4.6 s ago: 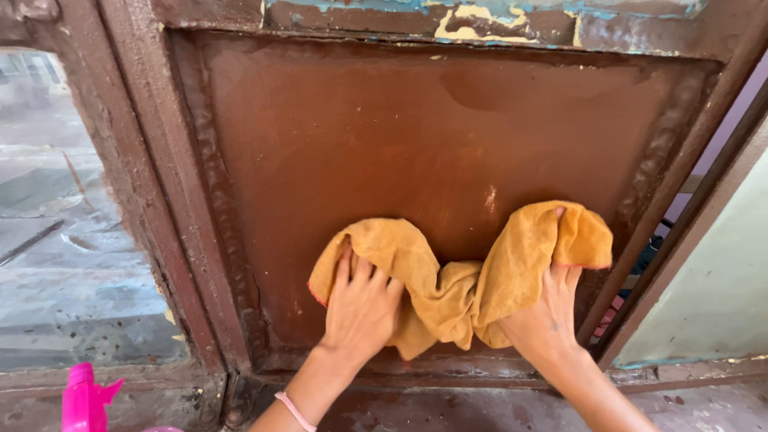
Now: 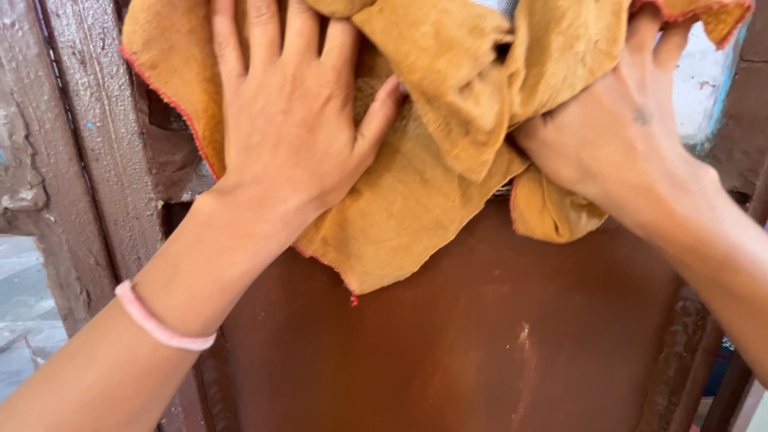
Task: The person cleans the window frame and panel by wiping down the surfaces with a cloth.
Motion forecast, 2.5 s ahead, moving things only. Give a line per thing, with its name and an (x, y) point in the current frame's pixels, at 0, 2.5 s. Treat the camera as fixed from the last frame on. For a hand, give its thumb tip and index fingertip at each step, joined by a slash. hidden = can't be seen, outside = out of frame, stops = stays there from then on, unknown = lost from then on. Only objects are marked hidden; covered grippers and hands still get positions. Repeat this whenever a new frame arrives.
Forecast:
mustard-yellow cloth: (426, 120) (481, 107)
left hand: (397, 81)/outside (434, 34)/outside
right hand: (497, 97)/(517, 18) (547, 82)/outside

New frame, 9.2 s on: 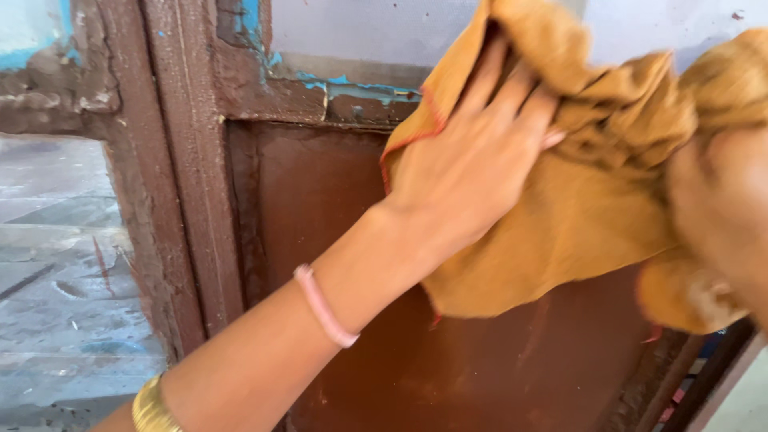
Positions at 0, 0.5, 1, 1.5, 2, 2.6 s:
mustard-yellow cloth: (576, 168) (472, 256) (467, 274) (444, 369) (510, 257) (457, 259)
left hand: (558, 134)/(545, 77) (443, 261)/(426, 214) (435, 297)/(408, 273) (412, 383)/(394, 335) (471, 254)/(436, 209) (425, 260)/(382, 217)
right hand: (676, 131)/(694, 156) (513, 258)/(521, 236) (488, 291)/(503, 260) (475, 383)/(490, 337) (544, 260)/(561, 233) (487, 265)/(506, 237)

